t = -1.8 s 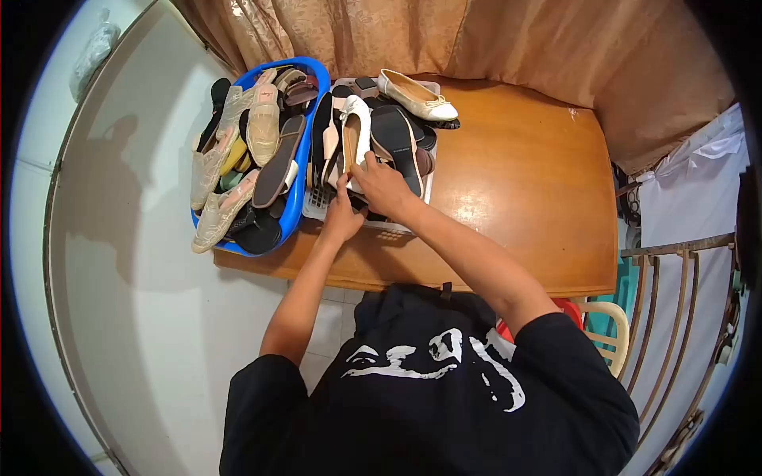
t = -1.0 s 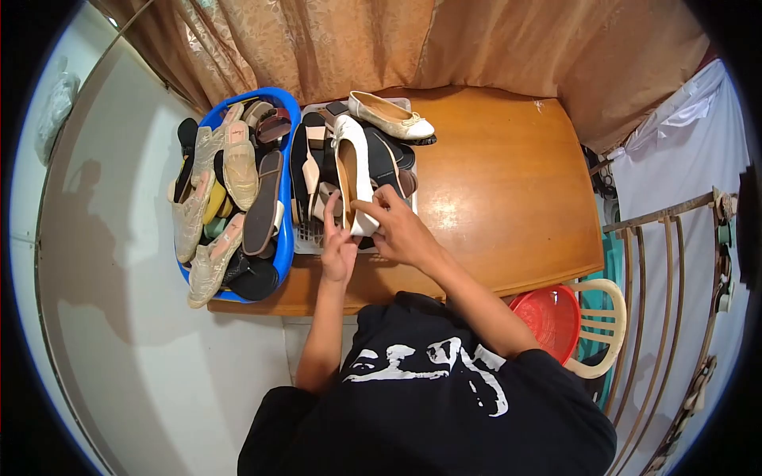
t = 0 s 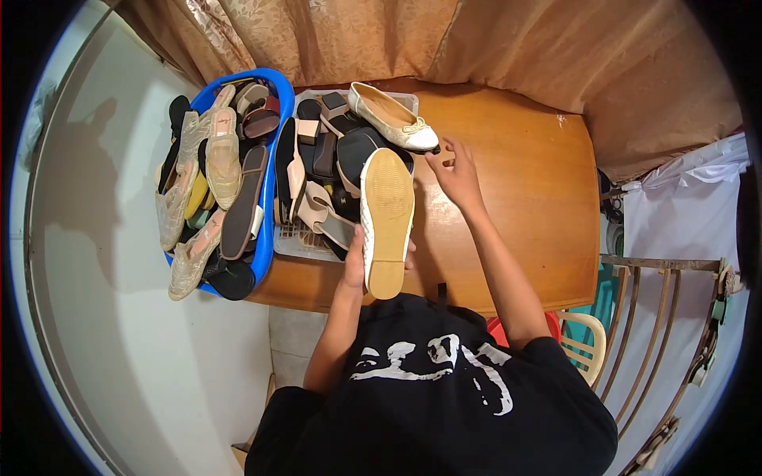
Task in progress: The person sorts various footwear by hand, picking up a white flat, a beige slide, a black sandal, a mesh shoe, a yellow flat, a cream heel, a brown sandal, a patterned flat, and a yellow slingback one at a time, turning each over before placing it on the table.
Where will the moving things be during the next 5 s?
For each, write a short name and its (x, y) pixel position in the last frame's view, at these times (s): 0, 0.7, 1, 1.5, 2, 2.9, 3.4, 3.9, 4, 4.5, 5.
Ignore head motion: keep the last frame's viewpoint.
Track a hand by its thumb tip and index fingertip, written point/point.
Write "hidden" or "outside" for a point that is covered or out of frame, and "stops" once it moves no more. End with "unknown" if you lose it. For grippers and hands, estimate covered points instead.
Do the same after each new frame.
white quilted ballet flat: (387, 220) (391, 229) (432, 259) (462, 275) (465, 279) (455, 271) (443, 257) (440, 252) (437, 245) (437, 237) (491, 244)
white ballet flat with bow: (393, 118) (442, 128) (488, 190) (497, 211) (488, 205) (438, 242) (429, 242) (412, 236) (412, 235) (417, 231) (471, 230)
left hand: (352, 224)/(405, 223) (382, 256)/(371, 207) (414, 264)/(425, 229) (447, 264)/(446, 224) (417, 234)/(422, 216) (406, 221)/(451, 215) (402, 223)/(437, 213) (373, 199)/(410, 184) (377, 202)/(413, 188) (377, 206)/(422, 184) (432, 174)/(475, 169)
right hand: (427, 158)/(443, 139) (480, 129)/(486, 112) (517, 162)/(506, 155) (500, 220)/(513, 186) (483, 249)/(500, 205) (447, 283)/(471, 241) (434, 283)/(459, 243) (436, 316)/(453, 261) (435, 305)/(447, 263) (435, 300)/(446, 264) (525, 280)/(522, 227)

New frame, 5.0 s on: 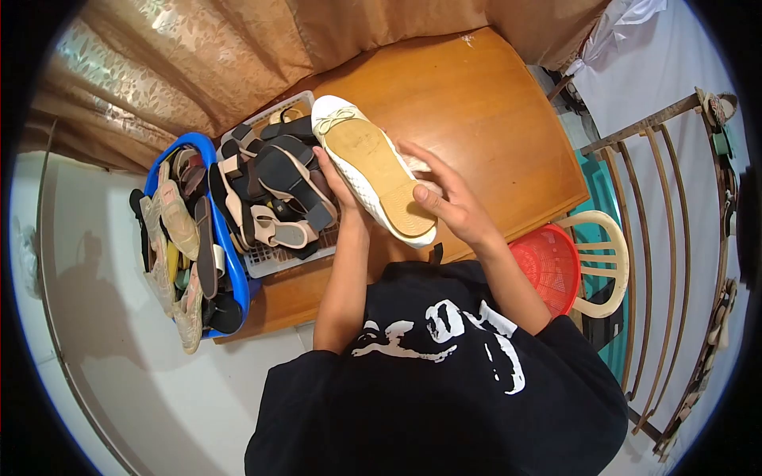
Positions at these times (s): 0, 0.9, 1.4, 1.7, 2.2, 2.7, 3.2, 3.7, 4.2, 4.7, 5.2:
white quilted ballet flat: (381, 178) (472, 112) (473, 104) (502, 87) (521, 68) stops
white ballet flat with bow: (363, 176) (459, 109) (461, 101) (494, 83) (514, 68) stops
left hand: (312, 148)/(355, 123) (452, 105)/(451, 100) (454, 101)/(455, 103) (490, 79)/(490, 82) (512, 65)/(507, 70) (512, 65)/(501, 70) (525, 107)/(488, 92) (469, 170)/(453, 156) (350, 260)/(347, 252) (287, 279)/(284, 274) (298, 280)/(295, 275)
right hand: (412, 194)/(402, 147) (499, 128)/(486, 99) (482, 137)/(493, 108) (507, 109)/(512, 98) (534, 87)/(536, 83) (535, 87)/(541, 83) (539, 88)/(548, 90) (466, 171)/(469, 154) (361, 237)/(356, 230) (323, 244)/(324, 224) (310, 229)/(318, 199)

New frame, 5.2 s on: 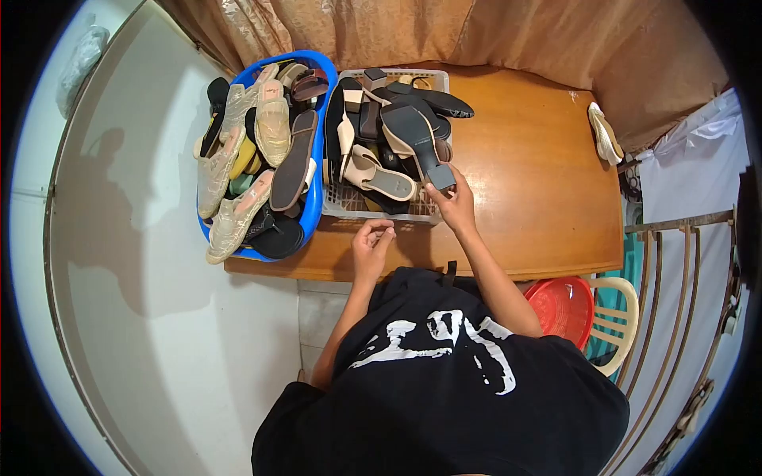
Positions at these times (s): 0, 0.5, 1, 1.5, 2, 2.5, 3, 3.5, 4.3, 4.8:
beige block-heel slide: (416, 144) (374, 175) (341, 216) (338, 220) (341, 219) (358, 220) (390, 211) (424, 213) (423, 219) (409, 217)
beige block-heel slide: (377, 176) (377, 176) (377, 176) (376, 175) (399, 163) (393, 182) (425, 246) (432, 245) (423, 249) (408, 245)
left hand: (390, 229)/(389, 223) (356, 242)/(315, 194) (317, 224)/(353, 203) (316, 226)/(337, 204) (320, 221)/(341, 206) (336, 206)/(359, 192) (377, 216)/(391, 213) (409, 227)/(422, 219) (389, 225)/(411, 232) (373, 229)/(404, 234)
right hand: (428, 186)/(442, 164) (413, 234)/(406, 206) (392, 262)/(382, 225) (396, 204)/(402, 174) (420, 197)/(431, 175) (430, 218)/(432, 193) (498, 225)/(465, 203) (496, 217)/(464, 200) (479, 213)/(456, 195) (461, 198)/(459, 187)

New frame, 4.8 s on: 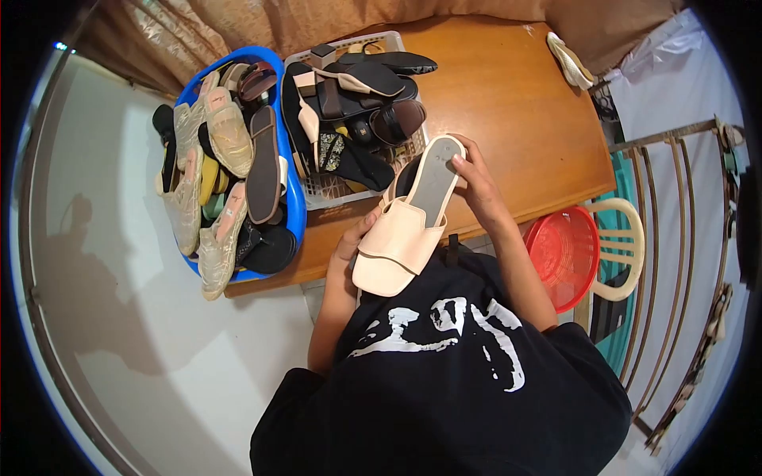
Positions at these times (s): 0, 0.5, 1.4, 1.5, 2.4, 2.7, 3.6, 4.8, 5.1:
beige block-heel slide: (402, 188) (454, 178) (549, 132) (552, 120) (566, 97) (560, 96) (541, 60) (548, 61) (549, 63)
beige block-heel slide: (411, 218) (470, 210) (558, 135) (562, 121) (578, 98) (570, 93) (552, 57) stops
left hand: (370, 212)/(403, 208) (428, 191)/(454, 198) (556, 173)/(542, 148) (566, 157)/(549, 135) (594, 123)/(568, 109) (564, 70)/(550, 74) (549, 36)/(541, 37) (559, 48)/(533, 41) (554, 74)/(532, 63)
right hand: (456, 154)/(447, 144) (506, 155)/(490, 156) (583, 134)/(555, 126) (579, 149)/(550, 142) (591, 129)/(586, 119) (585, 120)/(581, 112) (560, 73)/(567, 82) (566, 82)/(570, 85) (563, 96)/(564, 92)

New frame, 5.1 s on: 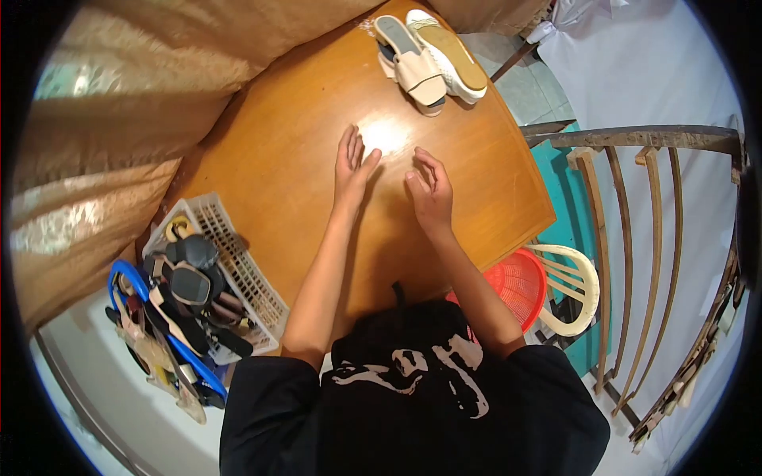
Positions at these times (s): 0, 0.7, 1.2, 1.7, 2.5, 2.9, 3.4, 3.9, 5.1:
brown sandals with black straps: (221, 312) (221, 312) (221, 312) (221, 312) (226, 323) (230, 330) (213, 380) (227, 390) (205, 410)
left hand: (378, 150)/(352, 127) (312, 345)/(293, 316) (250, 384)/(236, 364) (223, 381)/(213, 364) (215, 335)/(216, 328) (200, 343)/(203, 331) (172, 389)/(170, 370) (181, 395)/(186, 372) (179, 427)/(181, 384)
right hand: (409, 175)/(417, 156) (327, 308)/(319, 300) (267, 367)/(259, 363) (238, 370)/(233, 366) (226, 327)/(233, 322) (246, 336)/(259, 338) (246, 388)/(253, 386) (254, 411)/(250, 398) (253, 441)/(253, 447)

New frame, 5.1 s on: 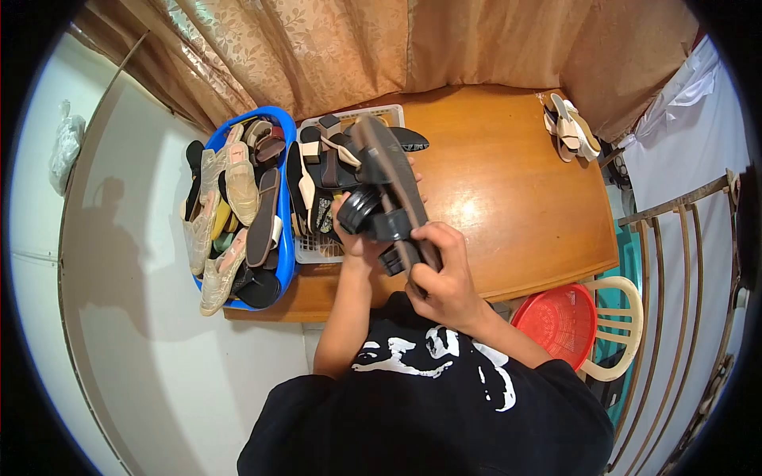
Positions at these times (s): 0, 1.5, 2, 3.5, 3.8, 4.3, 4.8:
brown sandals with black straps: (387, 202) (542, 167) (544, 151) (540, 129) stops
left hand: (329, 191)/(395, 156) (500, 106)/(525, 125) (531, 107)/(535, 115) (535, 100)/(528, 100) (523, 111)/(514, 98) (515, 186)/(514, 178) (417, 256)/(417, 251)
right hand: (412, 277)/(421, 275) (558, 219)/(567, 191) (555, 187)/(554, 183) (546, 151)/(557, 150) (548, 149)/(558, 148) (545, 201)/(548, 192) (485, 229)/(480, 228)

